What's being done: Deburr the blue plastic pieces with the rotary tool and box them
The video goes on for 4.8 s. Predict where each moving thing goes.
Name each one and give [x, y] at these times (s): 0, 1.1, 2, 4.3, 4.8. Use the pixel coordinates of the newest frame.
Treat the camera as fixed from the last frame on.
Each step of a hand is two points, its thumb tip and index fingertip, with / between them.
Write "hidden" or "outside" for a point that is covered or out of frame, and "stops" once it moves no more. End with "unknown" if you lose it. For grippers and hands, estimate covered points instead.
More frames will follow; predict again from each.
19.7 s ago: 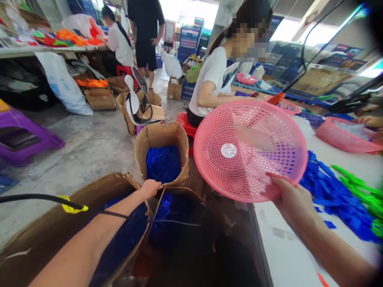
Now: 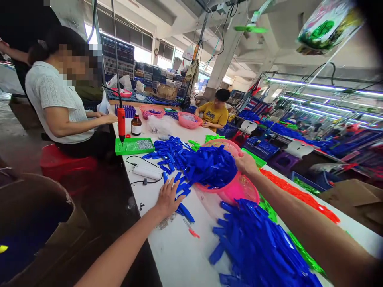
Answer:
large pink perforated basket: hidden [196, 149] [188, 134] hidden [17, 263]
torn cardboard box of blue pieces: [33, 227] [33, 227] [33, 227] outside outside
left hand: [182, 195]/[178, 182] [182, 189]/[179, 176] [177, 184]/[175, 178] outside unknown

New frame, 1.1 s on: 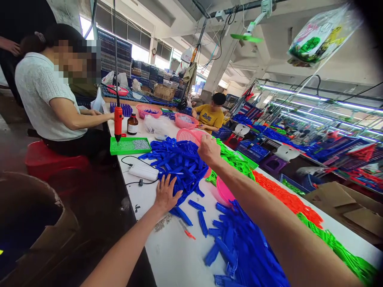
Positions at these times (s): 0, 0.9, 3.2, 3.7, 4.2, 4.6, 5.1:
large pink perforated basket: [194, 150] [187, 135] hidden [5, 248] stops
torn cardboard box of blue pieces: [33, 223] [33, 223] outside outside stops
left hand: [180, 190]/[176, 177] [174, 185]/[173, 179] outside unknown
right hand: [205, 143]/[203, 138] [203, 140]/[198, 127] unknown

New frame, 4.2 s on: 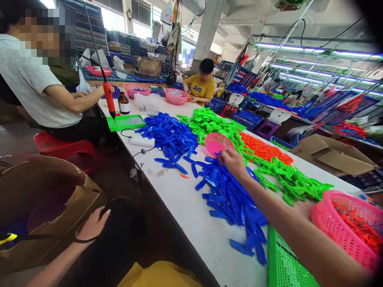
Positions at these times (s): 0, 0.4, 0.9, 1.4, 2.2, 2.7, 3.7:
left hand: [106, 211]/[105, 209] [118, 205]/[119, 202] [134, 214]/[132, 209] [126, 220]/[124, 214] [133, 217]/[132, 210] [138, 214]/[136, 207] unknown
right hand: [221, 149]/[215, 152] [185, 176]/[184, 178] [185, 197]/[185, 192] [185, 199]/[184, 194] [185, 199]/[184, 195] [185, 198]/[184, 195] [185, 197]/[182, 200]

